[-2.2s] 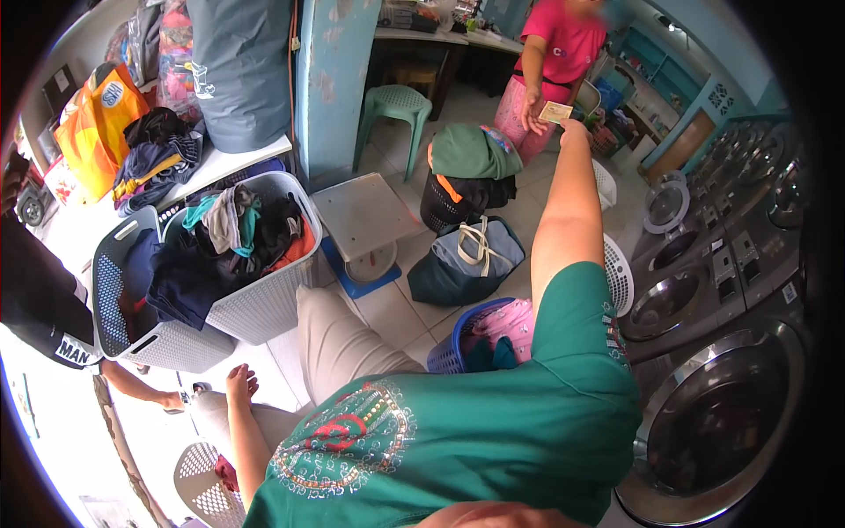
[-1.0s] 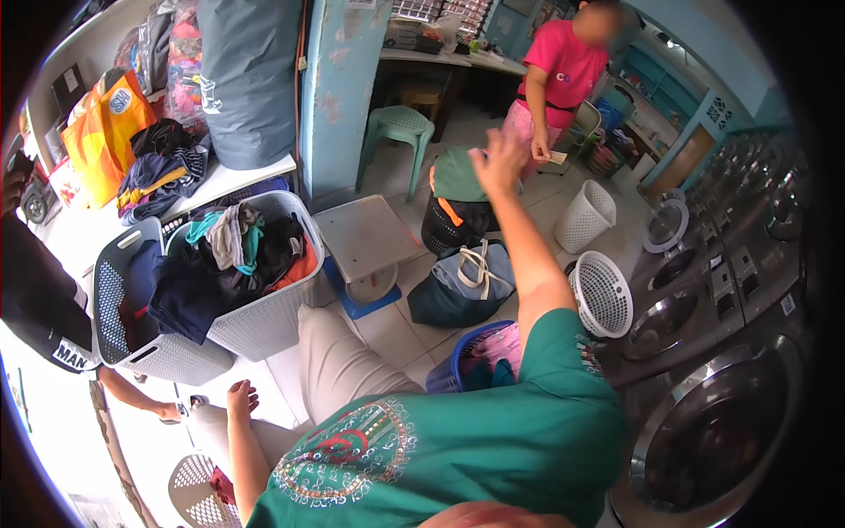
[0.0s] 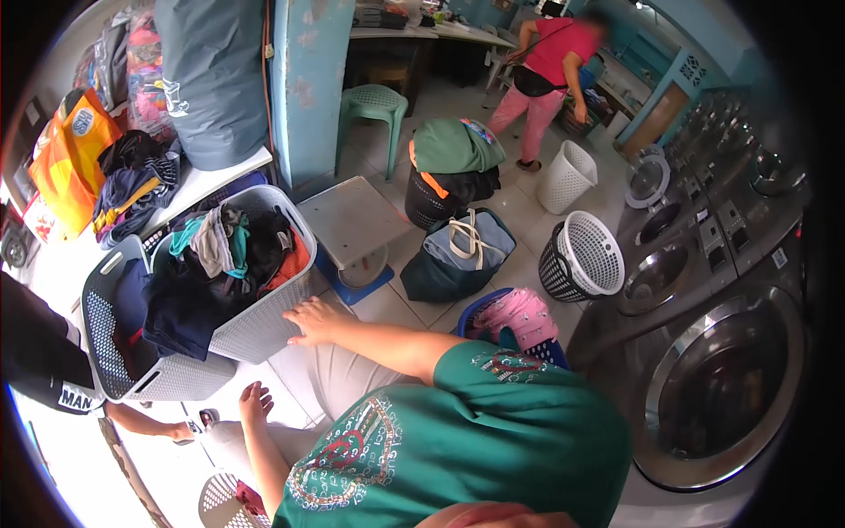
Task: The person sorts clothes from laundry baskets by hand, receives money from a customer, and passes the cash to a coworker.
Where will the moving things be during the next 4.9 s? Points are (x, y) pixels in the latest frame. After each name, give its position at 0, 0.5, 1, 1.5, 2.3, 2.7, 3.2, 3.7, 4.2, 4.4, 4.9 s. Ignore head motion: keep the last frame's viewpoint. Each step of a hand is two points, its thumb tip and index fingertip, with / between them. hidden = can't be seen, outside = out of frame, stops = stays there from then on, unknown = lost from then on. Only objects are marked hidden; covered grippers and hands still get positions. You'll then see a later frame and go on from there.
right hand: (292, 341)/(288, 313) (291, 340)/(293, 318) (289, 331)/(297, 315) (289, 329)/(301, 318) stops

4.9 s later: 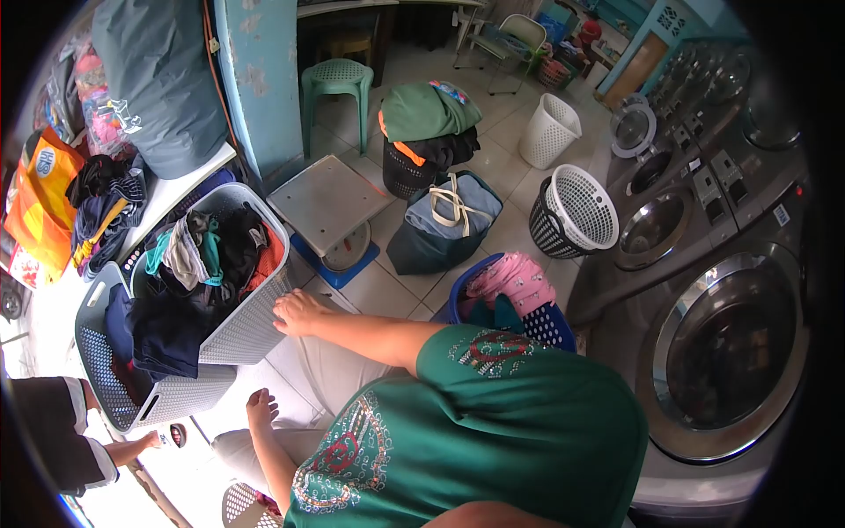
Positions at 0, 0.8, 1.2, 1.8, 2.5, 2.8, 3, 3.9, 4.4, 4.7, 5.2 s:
dark navy garment: (166, 338) (166, 338) (166, 338) (166, 338) (166, 338) (166, 338) (166, 338) (166, 338) (166, 338) (160, 332) (130, 419)
left hand: (265, 389)/(267, 390) (264, 389)/(267, 390) (264, 389)/(267, 391) (264, 388)/(267, 390) (264, 389)/(266, 390) (264, 389)/(267, 390) (264, 389)/(267, 390) (267, 390)/(268, 393) (188, 365)/(200, 365) (167, 349)/(173, 355) (47, 422)/(44, 385)
right hand: (277, 326)/(283, 315) (277, 326)/(283, 315) (277, 325)/(284, 316) (277, 316)/(283, 306) (279, 316)/(285, 305) (279, 316)/(285, 306) (280, 315)/(285, 304) (275, 315)/(283, 307) (276, 317)/(283, 309) (281, 320)/(286, 312) (223, 359)/(211, 321)

